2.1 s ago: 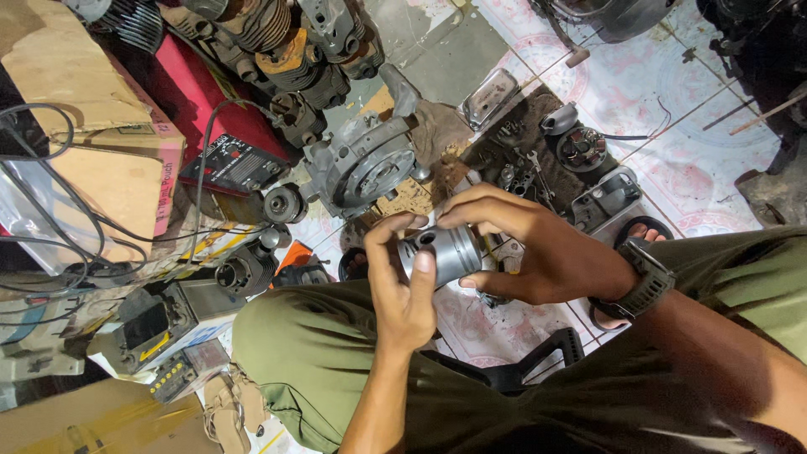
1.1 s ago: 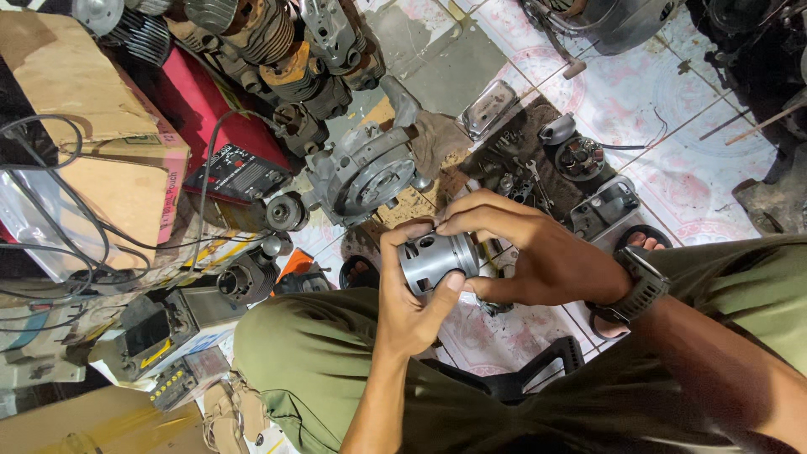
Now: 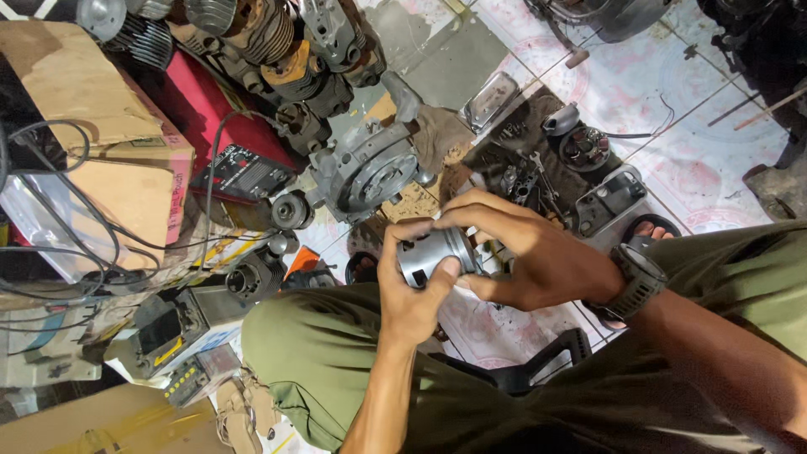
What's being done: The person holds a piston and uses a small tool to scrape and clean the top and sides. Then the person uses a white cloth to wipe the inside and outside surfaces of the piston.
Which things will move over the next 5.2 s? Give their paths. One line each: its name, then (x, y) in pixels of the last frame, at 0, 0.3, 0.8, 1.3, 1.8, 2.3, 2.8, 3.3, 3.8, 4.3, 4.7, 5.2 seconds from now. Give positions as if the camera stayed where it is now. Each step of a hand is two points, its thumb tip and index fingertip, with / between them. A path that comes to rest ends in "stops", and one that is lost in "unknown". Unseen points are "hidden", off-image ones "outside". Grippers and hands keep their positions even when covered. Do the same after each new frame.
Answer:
silver metal piston: (436, 257) (430, 254) (427, 253) (428, 252) (428, 256) (428, 264) (436, 267) (449, 251) (456, 213) (449, 222) (453, 221) (427, 229)
left hand: (449, 260)/(432, 230) (433, 249)/(423, 230) (426, 242)/(423, 229) (431, 239)/(428, 230) (448, 262)/(428, 218) (447, 269)/(431, 230) (445, 261)/(438, 236) (465, 288)/(426, 213) (454, 248)/(416, 235) (430, 252)/(437, 258) (410, 258)/(437, 277) (390, 237)/(406, 210)
right hand: (458, 282)/(434, 225) (465, 282)/(432, 228) (458, 279)/(430, 226) (458, 273)/(434, 234) (466, 276)/(443, 242) (466, 281)/(435, 241) (460, 291)/(438, 245) (471, 274)/(454, 218) (465, 252)/(487, 194) (461, 260)/(484, 216) (470, 251)/(469, 187) (467, 232)/(463, 201)

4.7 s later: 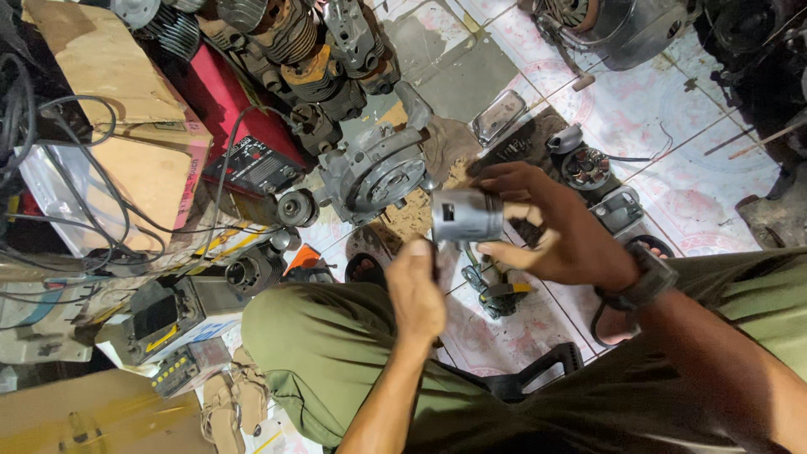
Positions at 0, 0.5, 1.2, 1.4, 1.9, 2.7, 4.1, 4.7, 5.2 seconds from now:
silver metal piston: (467, 216) (440, 223) (453, 249) (450, 249) (451, 248) (450, 253) (439, 253) (442, 256) (409, 247)
steel piston pin: hidden hidden (475, 246) (474, 246) (477, 242) (476, 250) (483, 248) (482, 249) (501, 222)
left hand: (422, 249)/(445, 271) (405, 227)/(421, 205) (412, 252)/(439, 213) (410, 251)/(440, 207) (414, 252)/(436, 209) (417, 262)/(442, 214) (399, 258)/(427, 213) (405, 263)/(427, 214) (364, 247)/(399, 209)
right hand: (482, 243)/(486, 182) (479, 226)/(479, 196) (493, 242)/(486, 242) (492, 233)/(486, 242) (498, 223)/(485, 240) (487, 245)/(484, 251) (483, 247)/(482, 240) (493, 240)/(480, 243) (497, 229)/(517, 220)

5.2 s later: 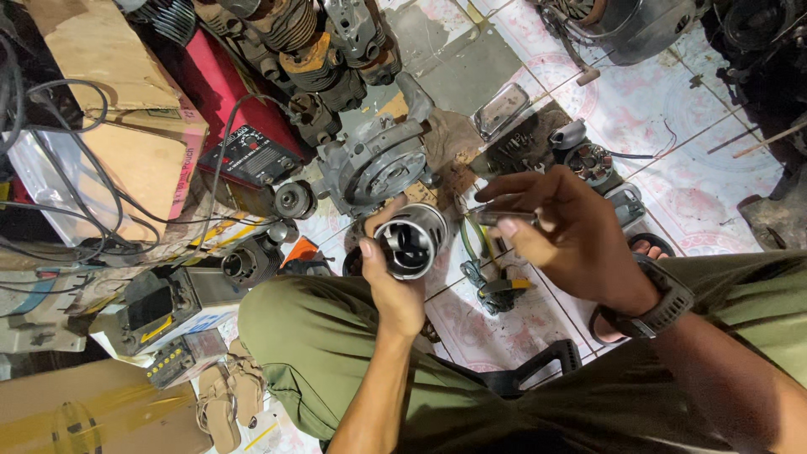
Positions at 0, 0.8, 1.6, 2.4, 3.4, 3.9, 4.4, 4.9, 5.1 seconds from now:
silver metal piston: (410, 242) (424, 248) (452, 259) (448, 258) (450, 257) (444, 258) (449, 257) (440, 256) (438, 256)
steel piston pin: (507, 218) (482, 246) (476, 260) (474, 258) (476, 257) (481, 260) (479, 256) (484, 252) (484, 251)
left hand: (364, 242)/(401, 203) (383, 251)/(414, 210) (417, 274)/(434, 216) (400, 264)/(431, 212) (405, 264)/(433, 213) (403, 251)/(451, 215) (407, 260)/(440, 216) (396, 258)/(429, 210) (393, 258)/(427, 213)
right hand: (503, 226)/(524, 217) (471, 265)/(478, 232) (490, 251)/(474, 259) (490, 253)/(480, 259) (495, 246)/(483, 257) (482, 273)/(487, 249) (496, 246)/(487, 261) (487, 259)/(483, 248) (484, 261)/(478, 247)

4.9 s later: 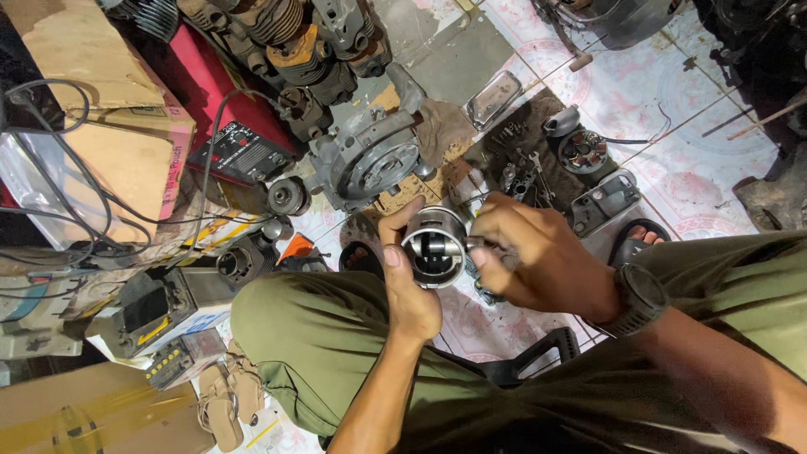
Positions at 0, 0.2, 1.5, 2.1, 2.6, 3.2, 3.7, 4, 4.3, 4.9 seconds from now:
left hand: (388, 250)/(421, 201) (385, 250)/(419, 203) (378, 255)/(413, 201) (398, 268)/(429, 209) (392, 260)/(423, 202) (379, 256)/(413, 203) (382, 259)/(416, 201) (378, 258)/(412, 201) (394, 261)/(423, 204) (387, 253)/(423, 202)

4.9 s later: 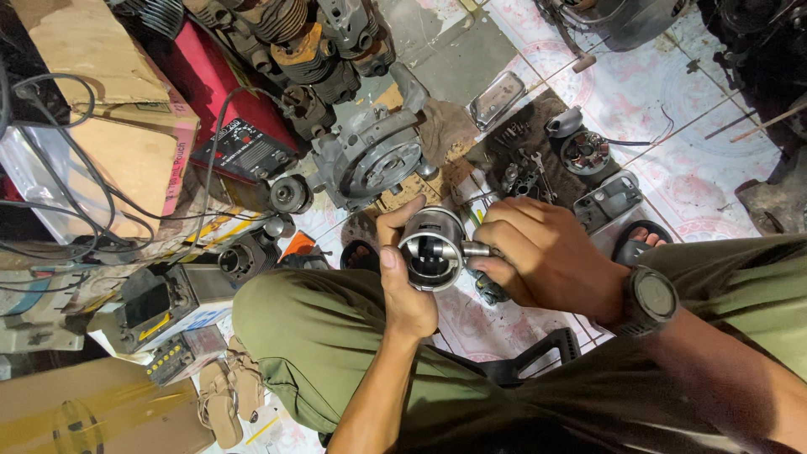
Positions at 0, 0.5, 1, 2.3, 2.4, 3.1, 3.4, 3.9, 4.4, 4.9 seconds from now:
left hand: (389, 251)/(424, 200) (382, 252)/(420, 201) (373, 251)/(415, 202) (370, 254)/(412, 203) (376, 252)/(418, 203) (386, 262)/(424, 207) (392, 259)/(431, 207) (384, 256)/(421, 202) (372, 258)/(409, 203) (385, 258)/(425, 208)
right hand: (471, 255)/(481, 245) (476, 256)/(477, 244) (477, 257)/(482, 255) (488, 257)/(484, 259) (480, 261)/(476, 252) (482, 258)/(485, 270) (486, 251)/(487, 269) (490, 249)/(483, 260) (489, 255)/(483, 254) (482, 261)/(481, 250)

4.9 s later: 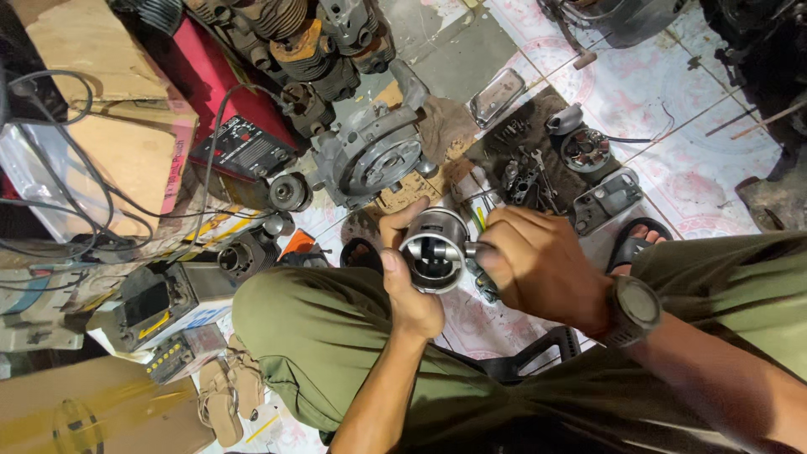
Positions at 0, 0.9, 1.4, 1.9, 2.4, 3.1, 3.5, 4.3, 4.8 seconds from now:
silver metal piston: (434, 251) (428, 252) (423, 253) (430, 252) (426, 250) (425, 254) (424, 268) (435, 281) (442, 282)
steel piston pin: (475, 250) (473, 252) (468, 254) (476, 252) (476, 254) (454, 279) (462, 287) (465, 309) (467, 317)
left hand: (385, 256)/(425, 206) (374, 258)/(416, 203) (371, 255)/(413, 206) (385, 257)/(427, 205) (375, 249)/(421, 202) (351, 248)/(447, 216) (365, 245)/(442, 234) (383, 252)/(455, 243) (392, 252)/(462, 244)
right hand: (483, 259)/(481, 248) (487, 251)/(490, 266) (485, 258)/(487, 262) (480, 259)/(484, 261) (472, 262)/(474, 250) (445, 287)/(459, 284) (474, 280)/(466, 323) (453, 314)/(460, 295) (455, 323)/(461, 307)

